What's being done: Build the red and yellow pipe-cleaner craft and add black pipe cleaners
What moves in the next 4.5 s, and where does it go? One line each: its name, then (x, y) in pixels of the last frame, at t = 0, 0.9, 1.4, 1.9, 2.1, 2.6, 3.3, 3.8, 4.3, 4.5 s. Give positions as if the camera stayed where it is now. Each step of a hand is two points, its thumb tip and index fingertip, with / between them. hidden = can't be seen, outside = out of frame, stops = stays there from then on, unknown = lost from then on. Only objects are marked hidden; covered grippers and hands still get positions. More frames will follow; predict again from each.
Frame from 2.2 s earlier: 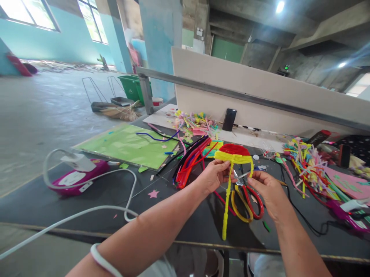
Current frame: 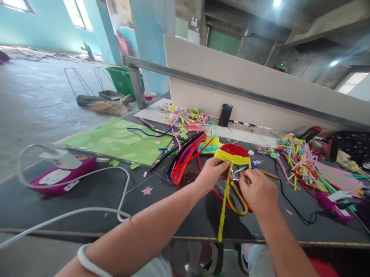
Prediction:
red and yellow pipe-cleaner craft: (232, 159) (236, 161) (230, 168) (227, 171) (228, 171) (223, 163) (220, 155) (224, 157) (225, 159) (226, 159)
scissors with red and yellow handles: (236, 192) (236, 192) (236, 192) (236, 192) (236, 192) (239, 190) (268, 175) (257, 182) (251, 182) (251, 182)
left hand: (233, 162)/(233, 166) (232, 165)/(234, 170) (227, 164)/(233, 165) (230, 170)/(232, 165) (229, 172)/(232, 168) (224, 162)/(225, 161) (220, 155)/(221, 152) (223, 152)/(225, 150) (218, 147)/(227, 152) (216, 147)/(227, 153)
right hand: (243, 176)/(243, 182) (254, 177)/(255, 180) (246, 182)/(246, 183) (244, 190)/(241, 186) (243, 193)/(241, 189) (238, 194)/(238, 185) (259, 184)/(258, 173) (258, 188)/(256, 175) (253, 189)/(249, 175) (251, 189)/(248, 177)

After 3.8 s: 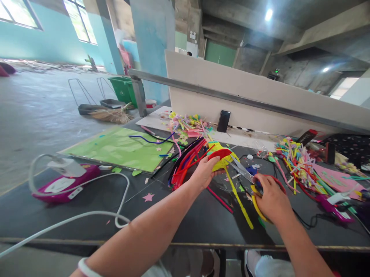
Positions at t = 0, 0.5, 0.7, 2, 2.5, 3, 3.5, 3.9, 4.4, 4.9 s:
red and yellow pipe-cleaner craft: (223, 162) (224, 163) (225, 164) (223, 163) (228, 180) (225, 172) (225, 169) (226, 170) stops
scissors with red and yellow handles: (254, 185) (248, 185) (248, 185) (257, 184) (246, 204) stops
left hand: (221, 157)/(224, 155) (217, 153)/(226, 157) (215, 152)/(226, 158) (218, 154)/(225, 157) (229, 167)/(233, 171) (222, 160)/(228, 164) (222, 158)/(226, 160) (223, 160)/(226, 160) (225, 164)/(228, 164) (224, 161)/(227, 161)
right hand: (257, 192)/(255, 179) (252, 193)/(248, 179) (250, 193)/(247, 181) (254, 188)/(257, 181) (242, 177)/(244, 179) (253, 176)/(251, 172) (242, 185)/(237, 183) (244, 187)/(239, 184) (246, 195)/(241, 192) (247, 191)/(242, 186)

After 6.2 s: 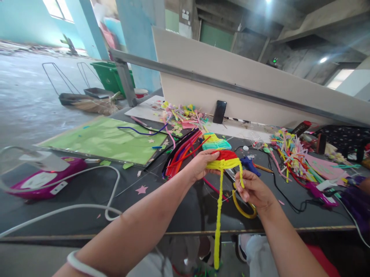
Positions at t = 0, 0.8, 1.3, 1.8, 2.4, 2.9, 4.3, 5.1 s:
red and yellow pipe-cleaner craft: (223, 163) (224, 167) (221, 160) (223, 162) (224, 163) (225, 167) (226, 166) (226, 171)
left hand: (220, 154)/(223, 155) (222, 158)/(224, 158) (219, 151)/(220, 152) (221, 152)/(222, 154) (222, 153)/(223, 154) (224, 158)/(225, 159) (223, 156)/(226, 158) (226, 160)/(227, 162)
right hand: (241, 181)/(236, 178) (235, 187)/(234, 181) (236, 172)/(239, 168) unknown

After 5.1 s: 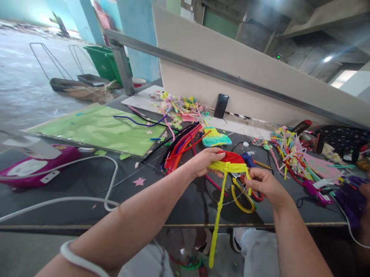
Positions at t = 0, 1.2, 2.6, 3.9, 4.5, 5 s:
red and yellow pipe-cleaner craft: (227, 166) (228, 168) (205, 185) (204, 168) (203, 168) (208, 178)
scissors with red and yellow handles: (242, 189) (242, 189) (242, 189) (264, 180) (257, 190) (254, 192)
left hand: (227, 155)/(228, 157) (228, 157)/(229, 159) (225, 177)/(225, 178) (217, 151)/(218, 150) (215, 149)/(215, 149) (224, 164)/(222, 162)
right hand: (246, 181)/(251, 185) (243, 174)/(245, 178) (237, 178)/(236, 176) (258, 187)/(253, 172) (260, 200)/(251, 183) (250, 198)/(243, 182)

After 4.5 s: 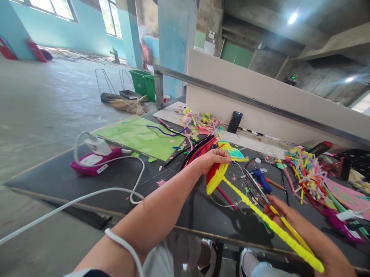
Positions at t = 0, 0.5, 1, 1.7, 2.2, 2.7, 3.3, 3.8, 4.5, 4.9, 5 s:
red and yellow pipe-cleaner craft: (217, 177) (222, 187) (220, 187) (221, 193) (244, 174) (249, 171) (248, 173) (243, 172) (241, 176) (236, 180) (235, 180)
scissors with red and yellow handles: (268, 205) (265, 208) (258, 205) (251, 206) stops
left hand: (230, 161)/(229, 161) (237, 176)/(235, 173) (236, 178)/(235, 177) (239, 186)/(236, 184) (235, 158)/(237, 164) (239, 169)/(234, 173) (238, 164)/(236, 170) (235, 164)/(231, 169) (233, 167)/(234, 173) (222, 159)/(221, 161) (215, 152)/(214, 153)
right hand: (271, 215)/(262, 198) (261, 213)/(254, 197) (249, 205)/(248, 202) (255, 192)/(252, 186) (260, 175)/(258, 178) (265, 178)/(263, 178) (264, 180)/(263, 184) (260, 181)/(258, 181) (253, 183)/(255, 184) (249, 185)/(251, 185) (249, 184)/(250, 186)

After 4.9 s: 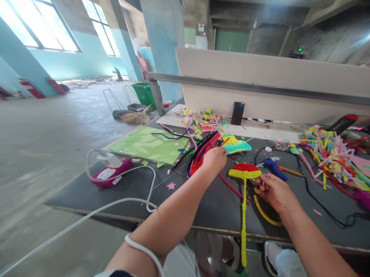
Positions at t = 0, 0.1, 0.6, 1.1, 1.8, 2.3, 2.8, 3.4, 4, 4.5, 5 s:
red and yellow pipe-cleaner craft: (245, 174) (244, 174) (245, 175) (244, 173) (249, 170) (251, 167) (248, 164) (250, 162) (248, 173) stops
single red pipe cleaner: (221, 145) (221, 145) (218, 140) (223, 138) (235, 150) (235, 152) (236, 152) (238, 152) (231, 151) (227, 154) (240, 122)
left hand: (227, 154)/(227, 156) (218, 148)/(219, 149) (212, 146)/(212, 148) (216, 146)/(216, 147) (236, 165)/(232, 162) (237, 170)/(232, 173) (239, 167)/(237, 168) (236, 167)/(236, 164) (226, 163)/(226, 161) (213, 155)/(212, 154) (224, 145)/(226, 145)
right hand: (259, 177)/(261, 177) (259, 176)/(261, 178) (259, 177)/(261, 178) (259, 177)/(261, 178) (264, 173)/(265, 174) (268, 173)/(268, 173) (267, 171)/(266, 170) (269, 175)/(268, 169) (261, 179)/(262, 178) stops

